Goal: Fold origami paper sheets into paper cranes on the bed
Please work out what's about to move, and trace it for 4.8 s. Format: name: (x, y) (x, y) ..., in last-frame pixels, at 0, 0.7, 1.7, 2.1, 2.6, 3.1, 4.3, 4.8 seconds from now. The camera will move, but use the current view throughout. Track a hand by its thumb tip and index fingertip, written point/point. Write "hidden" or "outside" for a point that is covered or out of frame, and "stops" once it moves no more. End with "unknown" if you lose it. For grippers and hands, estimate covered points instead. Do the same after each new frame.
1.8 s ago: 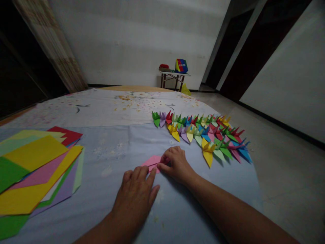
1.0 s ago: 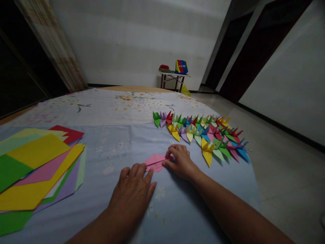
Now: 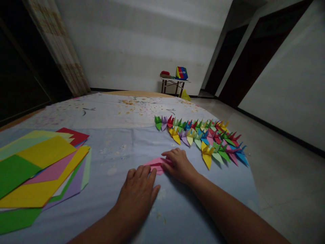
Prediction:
left hand: (157, 184)/(157, 172) (149, 169)/(153, 159) (148, 164)/(152, 161) (153, 177)/(157, 171) (154, 174)/(154, 176) (154, 171)/(154, 176) (151, 184)/(156, 173) (153, 188)/(155, 175)
right hand: (163, 165)/(162, 157) (165, 168)/(158, 163) (162, 172)/(157, 168) (161, 174)/(158, 170) (159, 177)/(158, 170) (159, 169)/(162, 169) stops

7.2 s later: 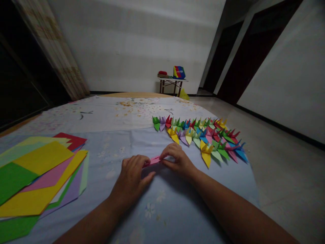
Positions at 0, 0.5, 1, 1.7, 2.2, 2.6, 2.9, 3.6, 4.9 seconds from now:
pink origami paper: (154, 161) (157, 168) (157, 168) (157, 166) (157, 166) (157, 166) (156, 166) (159, 166) (156, 163)
left hand: (152, 172)/(150, 166) (153, 176)/(155, 178) (155, 178)/(158, 177) (154, 174)/(154, 177) (154, 172)/(153, 176) (154, 173)/(154, 174) (149, 180)/(158, 175) (150, 182)/(157, 178) (157, 180)/(157, 173)
right hand: (160, 162)/(161, 161) (164, 174)/(162, 173) (163, 175)/(160, 176) (161, 172)/(162, 171) (160, 170)/(163, 171) (160, 170)/(163, 170) (159, 170)/(163, 170) (168, 166)/(171, 164) (162, 169)/(160, 158)

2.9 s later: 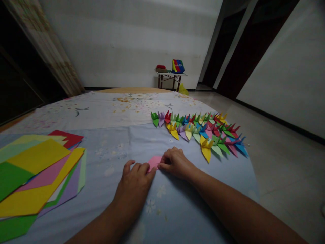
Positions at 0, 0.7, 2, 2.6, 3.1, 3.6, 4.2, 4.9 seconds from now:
left hand: (148, 176)/(157, 171) (150, 179)/(156, 174) (156, 176)/(156, 169) (146, 170)/(155, 162) (150, 168)/(156, 162) (150, 171)/(156, 167) (152, 171)/(154, 170) (153, 168)/(152, 170)
right hand: (158, 166)/(163, 166) (167, 162)/(171, 160) (161, 166)/(159, 155) (162, 164)/(156, 161) (160, 165)/(155, 162) (159, 168)/(156, 166) (158, 169)/(158, 166) (157, 164)/(162, 164)

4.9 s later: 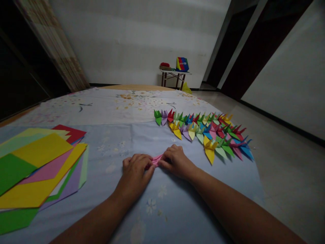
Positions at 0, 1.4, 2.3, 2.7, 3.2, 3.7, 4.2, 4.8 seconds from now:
left hand: (154, 167)/(154, 169) (153, 165)/(153, 170) (148, 174)/(158, 170) (146, 177)/(158, 172) (146, 178)/(155, 173) (147, 179)/(154, 174) (147, 180)/(154, 175) (146, 164)/(148, 156)
right hand: (159, 163)/(163, 164) (160, 161)/(166, 162) (161, 161)/(165, 161) (157, 164)/(165, 160) (162, 161)/(166, 161) (171, 154)/(173, 154) (165, 160)/(169, 159) (161, 164)/(161, 153)

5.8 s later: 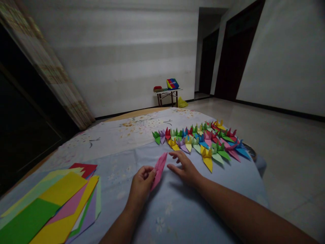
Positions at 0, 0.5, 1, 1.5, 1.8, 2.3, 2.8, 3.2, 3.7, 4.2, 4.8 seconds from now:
pink origami paper: (158, 170) (159, 165) (154, 164) (151, 163) (151, 164) (151, 164) (151, 163) (151, 163) (150, 164) (153, 167) (154, 168)
left hand: (158, 169)/(155, 171) (158, 167)/(156, 166) (154, 167)/(154, 166) (152, 168)/(152, 166) (152, 168)/(152, 167) (152, 169)/(152, 168) (153, 171)/(155, 167) (153, 172)/(155, 168) (154, 172)/(154, 169) (147, 169)/(146, 167) (151, 169)/(147, 169)
right hand: (169, 167)/(168, 155) (165, 165)/(165, 164) (157, 163)/(159, 163) (156, 163)/(156, 163) (157, 165)/(158, 166) (154, 168)/(155, 169) (154, 168)/(154, 168) (153, 167)/(153, 166) (153, 167)/(153, 167) (156, 162)/(156, 165) (156, 164)/(157, 166)

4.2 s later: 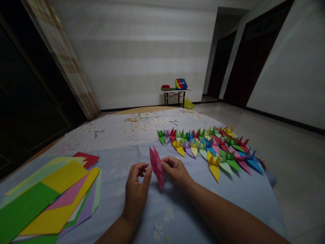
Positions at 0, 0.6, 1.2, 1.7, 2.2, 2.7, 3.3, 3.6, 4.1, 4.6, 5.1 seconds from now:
pink origami paper: (157, 167) (157, 169) (157, 167) (156, 170) (156, 173) (158, 179) (164, 186) stops
left hand: (151, 168)/(150, 167) (155, 169)/(150, 168) (159, 174)/(160, 171) (157, 171)/(156, 172) (156, 170)/(151, 162) (157, 171)/(150, 165) (161, 183)/(165, 181) (161, 187)/(166, 183) (167, 190)/(168, 181) (165, 193)/(170, 183) (164, 194)/(169, 184)
right hand: (160, 163)/(159, 165) (160, 165)/(161, 167) (160, 167)/(160, 168) (159, 167)/(159, 168) (158, 169)/(161, 170) (159, 170)/(160, 170) (165, 180)/(167, 175) (165, 178)/(166, 174) (164, 173)/(167, 174) (164, 174)/(167, 173) (161, 170)/(166, 169)

